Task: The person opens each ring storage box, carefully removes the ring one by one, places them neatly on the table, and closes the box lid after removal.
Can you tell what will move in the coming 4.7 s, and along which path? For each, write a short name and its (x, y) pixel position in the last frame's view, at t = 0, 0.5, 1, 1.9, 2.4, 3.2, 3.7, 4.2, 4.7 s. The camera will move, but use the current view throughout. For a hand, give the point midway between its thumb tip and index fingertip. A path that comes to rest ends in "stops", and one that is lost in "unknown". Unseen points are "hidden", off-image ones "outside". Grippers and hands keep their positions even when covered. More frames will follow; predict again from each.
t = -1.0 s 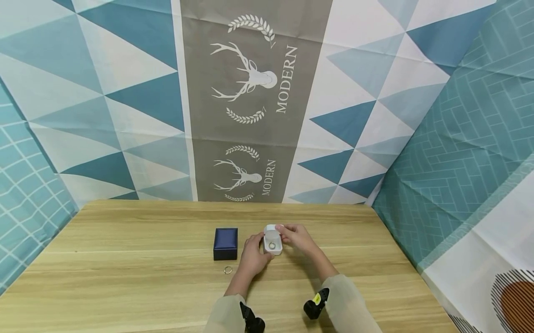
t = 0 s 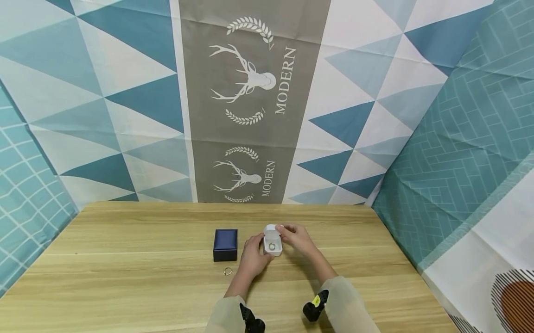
right hand: (272, 228) (275, 228) (281, 229) (277, 238) (272, 242) (267, 246) stops

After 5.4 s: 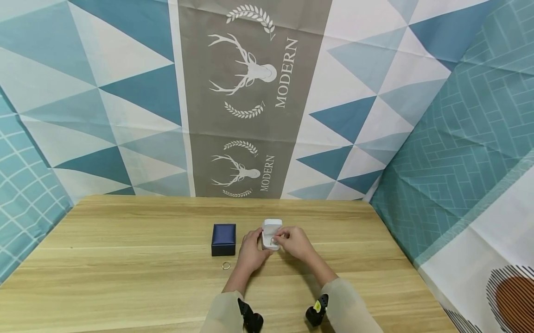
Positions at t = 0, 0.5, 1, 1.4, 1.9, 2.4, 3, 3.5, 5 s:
small metal ring: (273, 240) (274, 240) (276, 241) (277, 243) (279, 246) (280, 249) (280, 253) stops
right hand: (270, 241) (271, 241) (272, 242) (273, 243) (276, 245) (277, 249) (277, 252) stops

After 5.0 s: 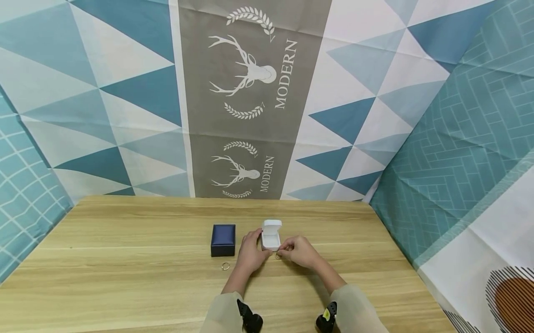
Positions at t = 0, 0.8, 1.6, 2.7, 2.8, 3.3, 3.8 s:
right hand: (274, 255) (274, 256) (274, 253) (281, 229) (280, 228) (278, 224) (278, 222)

